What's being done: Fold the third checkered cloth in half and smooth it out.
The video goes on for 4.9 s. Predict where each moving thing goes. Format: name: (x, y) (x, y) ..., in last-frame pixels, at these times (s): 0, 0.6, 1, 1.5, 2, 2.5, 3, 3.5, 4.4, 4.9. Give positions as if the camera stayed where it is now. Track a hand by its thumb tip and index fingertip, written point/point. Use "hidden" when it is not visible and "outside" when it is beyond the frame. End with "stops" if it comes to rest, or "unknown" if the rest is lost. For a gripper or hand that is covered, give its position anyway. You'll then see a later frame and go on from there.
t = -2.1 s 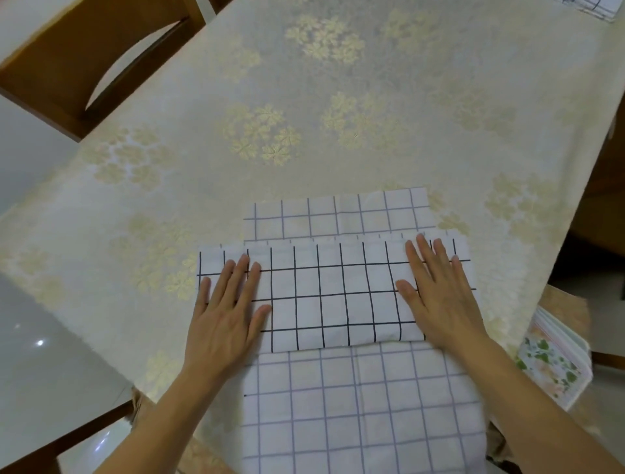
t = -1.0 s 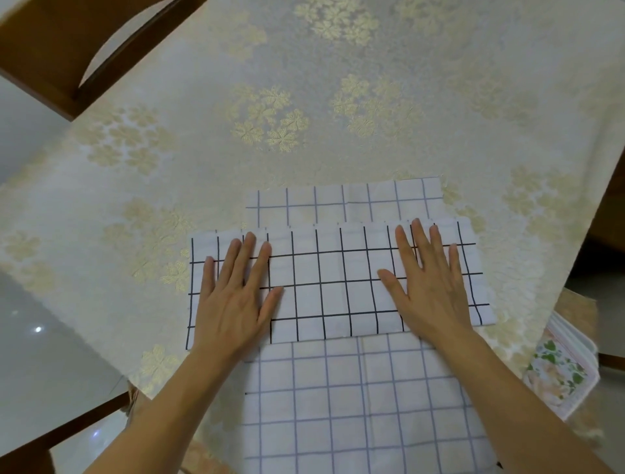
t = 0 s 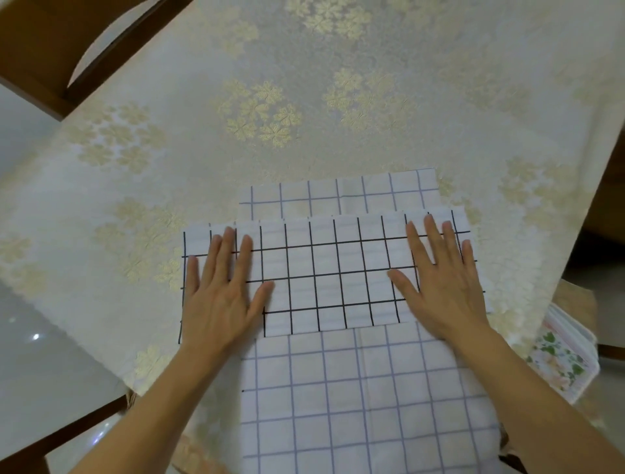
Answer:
white cloth with black checks: (330, 276) (331, 273) (336, 275) (363, 292) (379, 278) (386, 273) (410, 258) (396, 264) (326, 260) (308, 268)
left hand: (264, 282)/(241, 239) (280, 277)/(267, 231) (346, 288)/(357, 249) (453, 250)/(473, 246) (477, 248)/(479, 249) (481, 238)/(480, 240) (503, 212)/(510, 219) (483, 219)/(499, 224) (309, 206)/(340, 203) (243, 260)/(276, 242)
right hand: (396, 269)/(417, 226) (394, 265)/(413, 224) (431, 295)/(446, 254) (479, 295)/(487, 277) (469, 277)/(477, 272) (474, 266)/(486, 264) (523, 244)/(524, 243) (495, 259)/(491, 239) (329, 297)/(323, 248) (262, 344)/(264, 288)

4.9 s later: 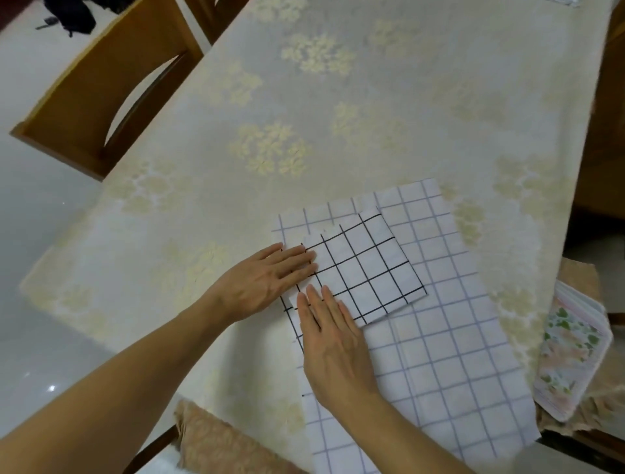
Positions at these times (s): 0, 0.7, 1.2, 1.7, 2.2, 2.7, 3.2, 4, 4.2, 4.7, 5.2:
white cloth with black checks: (344, 279) (342, 280) (332, 284) (349, 296) (367, 300) (373, 291) (369, 293) (371, 292) (371, 292) (368, 287) (368, 299)
left hand: (286, 280)/(313, 260) (296, 284)/(314, 251) (369, 267)/(382, 232) (369, 279)/(360, 237) (372, 270)/(364, 236) (362, 272)/(338, 239) (376, 312)/(345, 276) (338, 249)/(333, 219) (341, 249)/(337, 227) (339, 240)/(338, 228) (332, 270)/(346, 238)
right hand: (312, 352)/(308, 302) (335, 301)/(344, 272) (355, 282)/(390, 247) (368, 283)/(375, 233) (374, 271)/(387, 232) (366, 267)/(372, 223) (382, 306)/(397, 257) (371, 237)/(360, 212) (366, 239)/(359, 218) (362, 228)/(364, 224) (379, 253)/(370, 243)

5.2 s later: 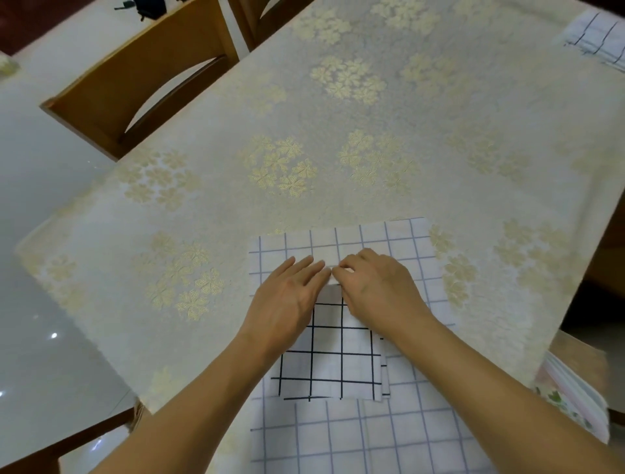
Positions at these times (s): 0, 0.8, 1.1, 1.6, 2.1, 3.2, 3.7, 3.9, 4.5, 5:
white cloth with black checks: (330, 337) (331, 369) (333, 376) (334, 375) (334, 375) (334, 377) (333, 375) (334, 377) (342, 369) (360, 417)
left hand: (303, 299)/(322, 269) (304, 417)/(320, 385) (318, 416)/(321, 386) (328, 367)/(320, 324) (328, 381)/(314, 333) (269, 376)/(265, 376) (280, 372)/(270, 377) (281, 370)/(278, 381) (281, 369)/(273, 361) (286, 397)/(291, 430)
right hand: (353, 293)/(346, 280) (365, 409)/(349, 381) (355, 416)/(350, 384) (337, 372)/(348, 324) (339, 380)/(355, 324) (398, 374)/(403, 365) (380, 361)/(388, 372) (379, 362)/(386, 373) (399, 357)/(408, 351) (440, 395)/(421, 368)

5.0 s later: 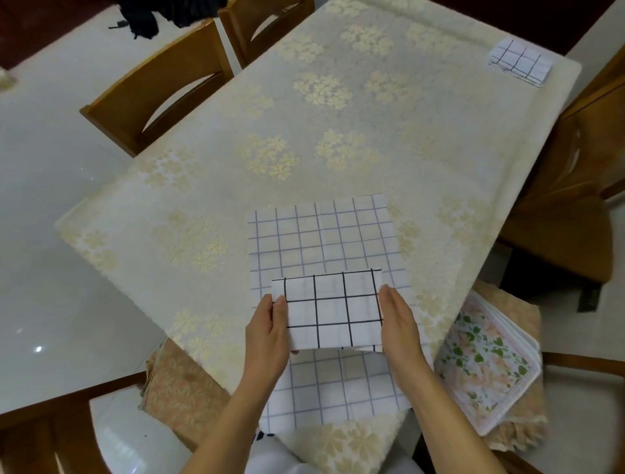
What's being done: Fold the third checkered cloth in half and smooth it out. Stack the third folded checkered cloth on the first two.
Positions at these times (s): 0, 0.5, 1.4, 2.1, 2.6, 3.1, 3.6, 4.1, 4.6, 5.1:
white cloth with black checks: (330, 312) (328, 349) outside outside outside outside outside outside outside outside
left hand: (279, 298)/(283, 322) (276, 340)/(281, 368) outside outside outside outside outside outside outside outside
right hand: (382, 292)/(373, 285) (376, 322)/(381, 351) (260, 473)/outside outside outside outside outside outside outside outside

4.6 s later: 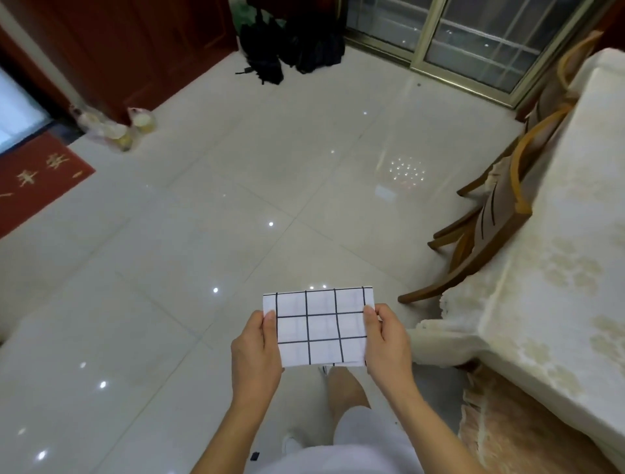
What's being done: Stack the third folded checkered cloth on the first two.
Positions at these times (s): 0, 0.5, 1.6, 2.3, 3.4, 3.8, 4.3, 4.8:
white cloth with black checks: (320, 327) (406, 180) (460, 50) outside outside outside outside outside
left hand: (268, 313)/(272, 341) (368, 161)/(368, 181) (439, 33)/(430, 48) outside outside outside outside outside
right hand: (369, 308)/(365, 329) (446, 178)/(440, 188) (489, 54)/(483, 59) (551, 5)/(548, 9) outside outside outside outside

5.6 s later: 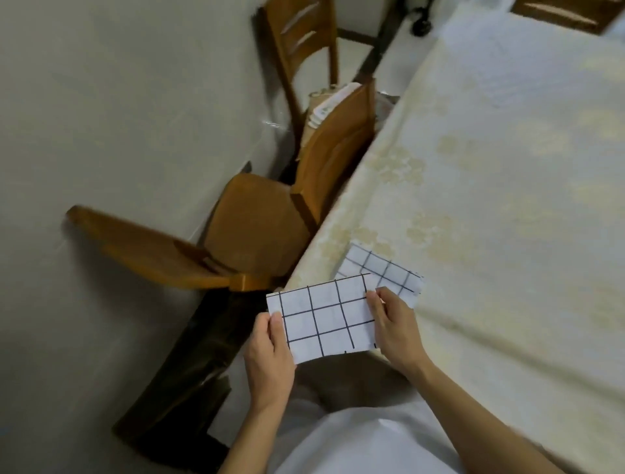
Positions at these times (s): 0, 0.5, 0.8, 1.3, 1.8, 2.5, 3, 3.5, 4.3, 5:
white cloth with black checks: (326, 318) (402, 277) (412, 267) (394, 271) (386, 277) (383, 281) (382, 282) (386, 279) (394, 279) (394, 279)
left hand: (278, 320)/(288, 328) (357, 259)/(356, 278) (367, 250)/(366, 265) (357, 251)/(355, 256) (351, 258)/(349, 263) (347, 262)/(345, 266) (345, 265)/(341, 265) (349, 258)/(340, 256) (379, 250)/(370, 229) (390, 271)/(377, 249)
right hand: (369, 294)/(369, 315) (444, 274)/(439, 295) (451, 266)/(446, 283) (430, 274)/(426, 285) (418, 283)/(417, 296) (413, 287)/(416, 302) (412, 289)/(418, 300) (418, 281)/(423, 295) (426, 260)/(431, 243) (428, 282)/(431, 263)

